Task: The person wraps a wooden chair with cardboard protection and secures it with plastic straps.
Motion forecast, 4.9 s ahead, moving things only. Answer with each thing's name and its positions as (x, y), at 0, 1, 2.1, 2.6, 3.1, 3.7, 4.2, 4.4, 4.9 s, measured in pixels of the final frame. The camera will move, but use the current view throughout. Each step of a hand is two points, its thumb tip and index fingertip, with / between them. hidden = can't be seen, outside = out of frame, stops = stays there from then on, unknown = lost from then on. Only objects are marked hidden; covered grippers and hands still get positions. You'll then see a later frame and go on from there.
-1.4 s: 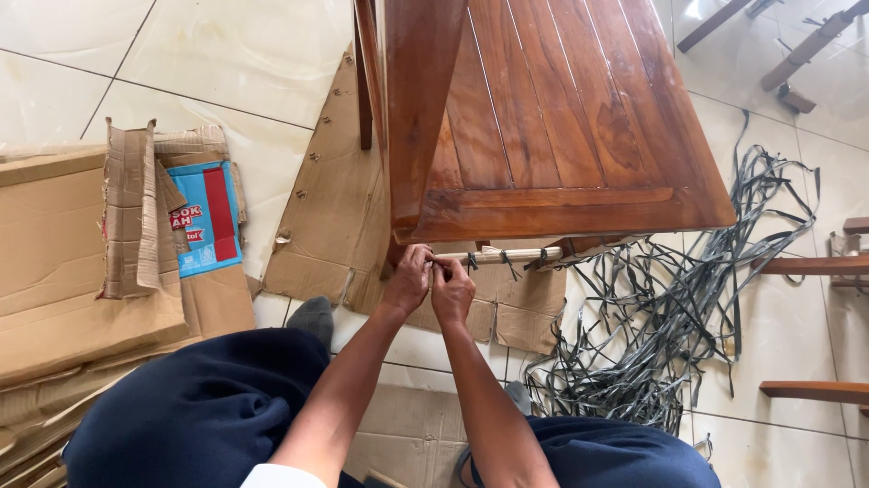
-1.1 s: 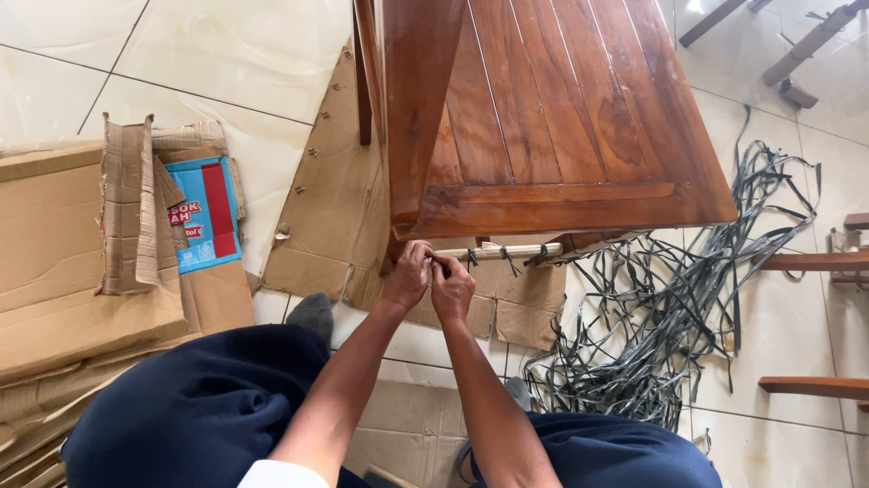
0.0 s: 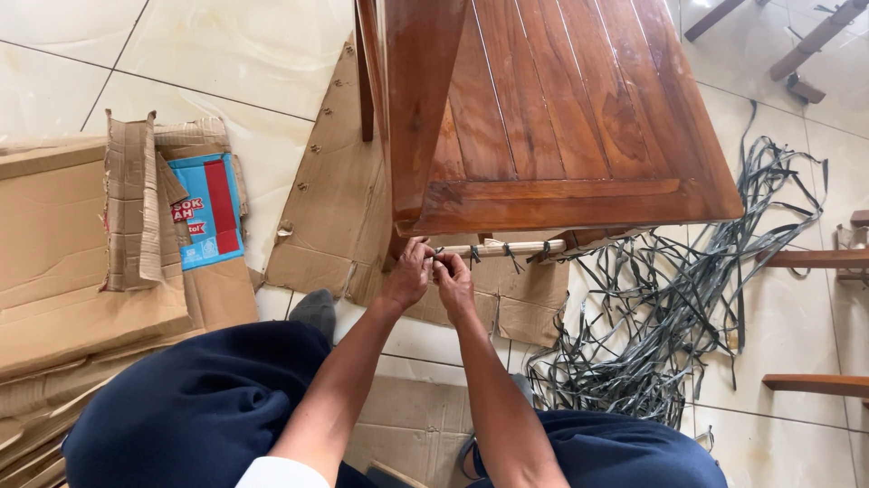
glossy wooden chair: (532, 107) (532, 107) (532, 107) (532, 107) (532, 107) (532, 107) (532, 107) (532, 107) (542, 130)
left hand: (429, 259)/(430, 252) (429, 253)/(429, 249) (424, 249)/(425, 246) (424, 250)/(427, 240) (416, 274)/(416, 238) (401, 310)/(408, 291) (432, 284)/(438, 274) (420, 261)/(405, 263) (436, 241)/(406, 182)
right hand: (436, 260)/(435, 259) (435, 259)/(436, 257) (431, 268)/(433, 269) (411, 324)/(418, 325) (425, 351)/(425, 351) (412, 346)/(414, 344) (409, 339)/(411, 336) (441, 303)/(442, 296) (593, 231)/(606, 229)

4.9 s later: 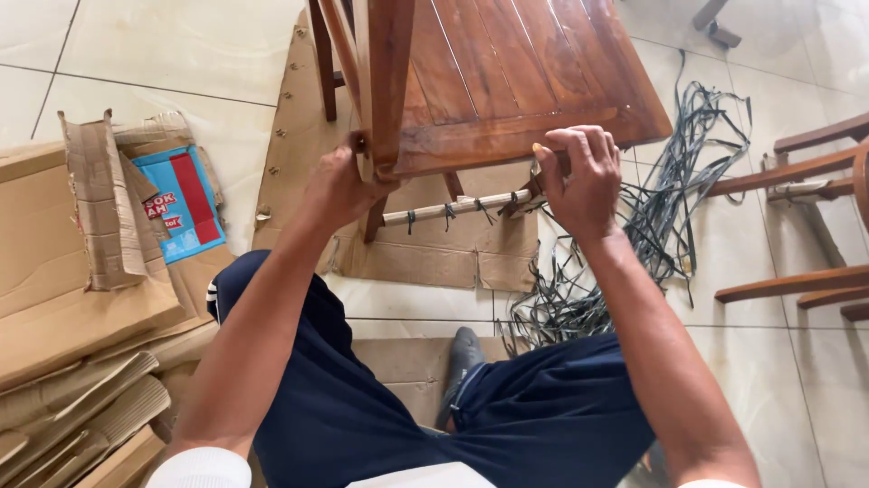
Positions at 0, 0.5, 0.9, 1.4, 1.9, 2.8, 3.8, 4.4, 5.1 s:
glossy wooden chair: (486, 75) (470, 59) (459, 47) (435, 28) (480, 49) (510, 66) (473, 75) stops
folded brown cardboard strip: hidden hidden hidden hidden hidden hidden (295, 337) (298, 324) (313, 273)
left hand: (402, 184)/(367, 135) (396, 189)/(387, 144) (374, 169)/(364, 140) (345, 118)/(318, 83) (390, 140)/(370, 110) (438, 212)/(438, 181) (262, 307)/(264, 291) (265, 306)/(267, 295) (303, 239)/(276, 205)
right hand: (538, 148)/(549, 144) (516, 92)/(504, 127) (502, 75)/(489, 108) (457, 43)/(461, 70) (505, 49)/(510, 68) (579, 128)/(578, 105) (302, 329)/(295, 318) (275, 316)/(268, 315) (332, 210)/(331, 205)

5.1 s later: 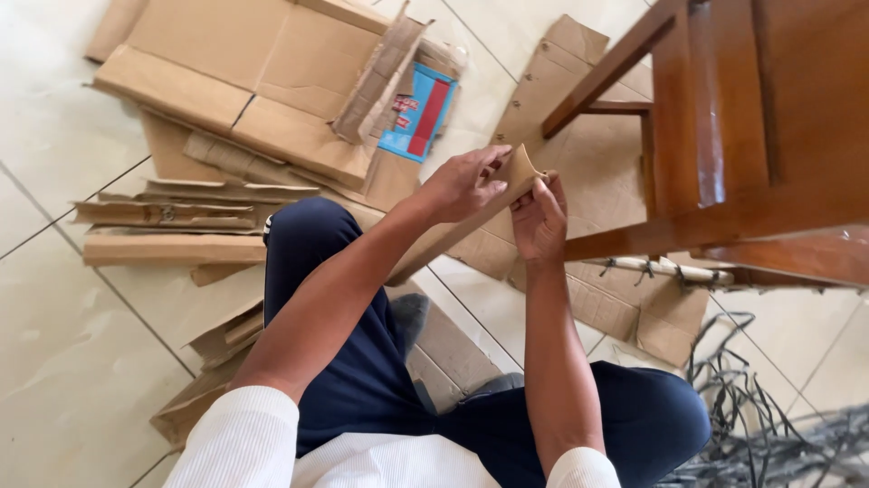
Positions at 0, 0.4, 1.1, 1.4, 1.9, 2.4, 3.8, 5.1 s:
folded brown cardboard strip: (468, 220) (565, 241) (594, 258) (601, 254) (603, 253) (595, 256) (583, 247) (589, 257)
left hand: (504, 186)/(508, 146) (577, 232)/(590, 213) (612, 245)/(621, 227) (617, 244)/(637, 217) (613, 271)/(628, 235) (581, 282)/(575, 234) (577, 347)/(592, 341) (606, 288)/(613, 228)
right hand: (542, 183)/(545, 179) (637, 249)/(621, 246) (649, 274)/(657, 269) (630, 269)/(654, 269) (626, 268)/(634, 275) (612, 268)/(646, 280) (582, 357)/(580, 357) (688, 294)/(681, 299)

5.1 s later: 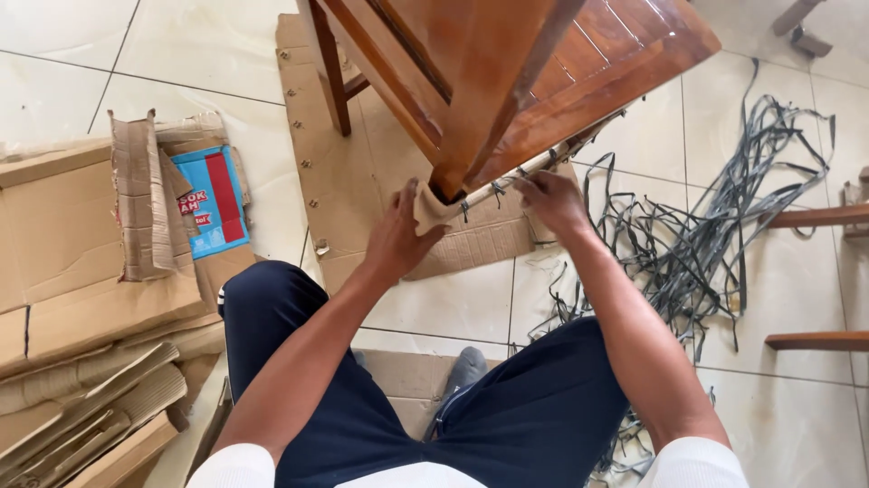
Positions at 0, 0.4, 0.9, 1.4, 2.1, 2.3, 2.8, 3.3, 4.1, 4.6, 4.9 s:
short dark plastic strap: (521, 178) (460, 207) (441, 212) (439, 210) (419, 203) (425, 207) (443, 214) (447, 220) (446, 229) stops
left hand: (446, 230)/(415, 178) (447, 215)/(421, 170) (431, 218)/(436, 173) (419, 169)/(434, 193) (405, 189)/(412, 193) (418, 205)/(418, 200) (440, 218)/(437, 214) (439, 219)/(436, 216) (435, 236)/(435, 234) (438, 240)/(437, 237) (435, 239)/(431, 230)
right hand: (518, 183)/(519, 190) (468, 204)/(462, 205) (430, 215)/(441, 203) (435, 216)/(444, 203) (430, 215)/(443, 203) (431, 214)/(449, 195) (451, 220)/(458, 208) (454, 236)/(454, 231) (449, 249)/(446, 247) (443, 224)/(442, 233) (447, 226)/(445, 232)

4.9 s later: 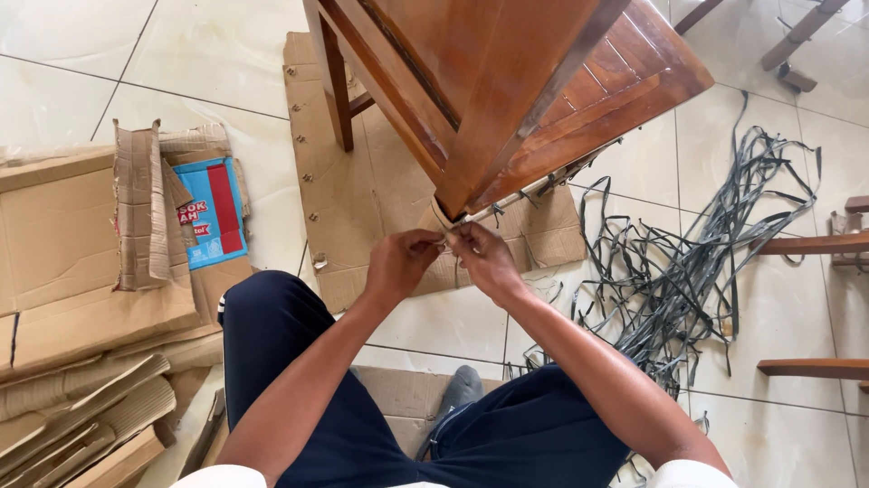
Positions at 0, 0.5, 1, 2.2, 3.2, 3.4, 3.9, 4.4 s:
left hand: (438, 249)/(435, 240) (437, 244)/(437, 237) (436, 228)/(433, 237) (436, 230)/(440, 238) (444, 254)/(444, 244) (437, 249)/(436, 244) (428, 225)/(423, 224) (430, 217)/(428, 212)
right hand: (450, 237)/(448, 242) (457, 245)/(447, 231) (453, 244)/(451, 238) (452, 242)/(450, 229) (454, 252)/(450, 243) (452, 252)/(451, 243) (460, 246)/(466, 240) (474, 241)/(475, 233)

